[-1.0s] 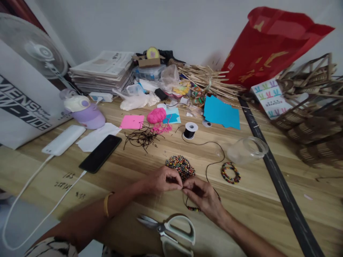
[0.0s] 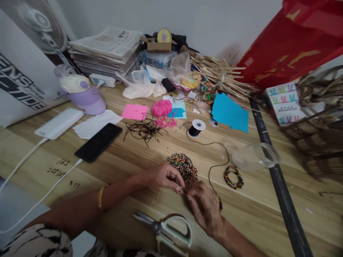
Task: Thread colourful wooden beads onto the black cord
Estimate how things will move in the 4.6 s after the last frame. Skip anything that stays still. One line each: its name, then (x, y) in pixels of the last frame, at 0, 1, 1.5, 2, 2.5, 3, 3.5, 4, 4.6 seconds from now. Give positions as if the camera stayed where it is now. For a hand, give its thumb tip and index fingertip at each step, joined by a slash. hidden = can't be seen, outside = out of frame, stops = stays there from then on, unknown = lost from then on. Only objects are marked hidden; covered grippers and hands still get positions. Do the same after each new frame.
black cord strung with colourful beads: (189, 203) (186, 205) (186, 205) (186, 206) (186, 206) (187, 205) (188, 205) (190, 206) (195, 210)
left hand: (184, 193)/(184, 190) (183, 198)/(182, 193) (183, 198)/(182, 194) (182, 197)/(182, 193) (183, 200)/(180, 193) (183, 199)/(181, 197) (183, 197)/(181, 195) (182, 184)/(180, 185) (176, 179)/(176, 181)
right hand: (190, 197)/(187, 198) (188, 197)/(184, 197) (186, 198)/(182, 197) (185, 199)/(181, 197) (184, 200)/(182, 200) (182, 202)/(181, 198) (183, 203)/(184, 201) (189, 191)/(185, 194) (190, 186)/(189, 192)

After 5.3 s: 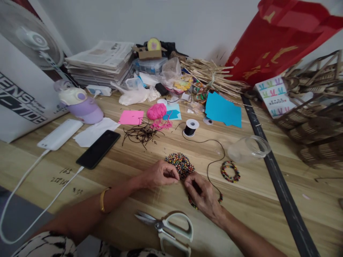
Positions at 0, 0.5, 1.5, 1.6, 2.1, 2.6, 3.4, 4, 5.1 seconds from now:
left hand: (178, 184)/(178, 183) (178, 185)/(180, 184) (179, 188)/(180, 187) (179, 188)/(180, 187) (178, 188)/(179, 187) (179, 190)/(179, 189) (179, 190)/(180, 191) (178, 189)/(180, 189) (181, 187)/(181, 187)
right hand: (187, 183)/(187, 188) (186, 186)/(185, 192) (185, 187)/(184, 192) (185, 187)/(184, 192) (184, 188)/(183, 193) (181, 190)/(182, 191) stops

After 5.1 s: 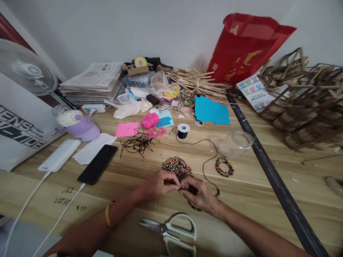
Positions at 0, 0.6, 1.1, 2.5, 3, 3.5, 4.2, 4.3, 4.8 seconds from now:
left hand: (180, 189)/(180, 190) (179, 185)/(177, 185) (178, 181)/(176, 187) (179, 180)/(174, 189) (179, 184)/(176, 190) (178, 179)/(174, 188) (179, 185)/(177, 187) (179, 185)/(176, 188) (178, 182)/(175, 187)
right hand: (180, 191)/(181, 191) (180, 185)/(180, 188) (182, 183)/(182, 187) (180, 185)/(182, 189) stops

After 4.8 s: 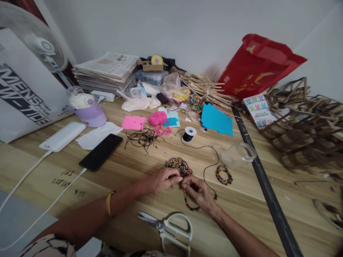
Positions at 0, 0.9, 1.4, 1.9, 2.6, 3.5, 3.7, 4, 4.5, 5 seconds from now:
small wooden bead: hidden hidden hidden hidden hidden hidden hidden hidden (168, 170) (176, 186)
left hand: (182, 181)/(178, 186) (182, 181)/(178, 185) (180, 185)/(179, 186) (179, 183)/(178, 185) (165, 160)/(166, 161) (168, 164)/(168, 166) (167, 165)/(168, 167) (165, 166)/(166, 167) (166, 170)/(168, 172) (177, 189)/(176, 187)

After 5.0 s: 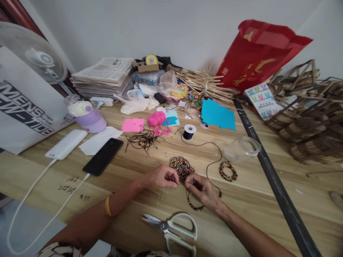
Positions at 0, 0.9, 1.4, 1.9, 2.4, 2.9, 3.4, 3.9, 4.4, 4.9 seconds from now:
left hand: (179, 189)/(178, 187) (180, 191)/(181, 188) (180, 192)/(179, 188) (179, 192)/(179, 189) (179, 192)/(180, 189) (179, 192)/(179, 189) (180, 193)/(179, 189) (180, 193)/(179, 189) (181, 194)/(180, 190) (184, 194)/(180, 190)
right hand: (185, 183)/(187, 188) (184, 189)/(185, 194) stops

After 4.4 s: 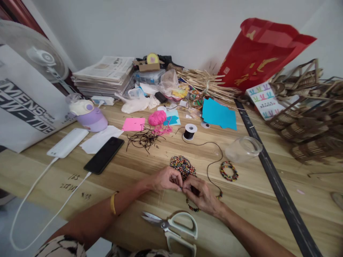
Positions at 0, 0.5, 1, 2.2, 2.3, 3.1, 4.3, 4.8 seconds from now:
left hand: (182, 193)/(181, 189) (185, 193)/(181, 189) (186, 191)/(181, 189) (186, 187)/(181, 187) (186, 187)/(182, 187) (185, 188)/(182, 188) (176, 169)/(174, 171) (175, 167)/(175, 168)

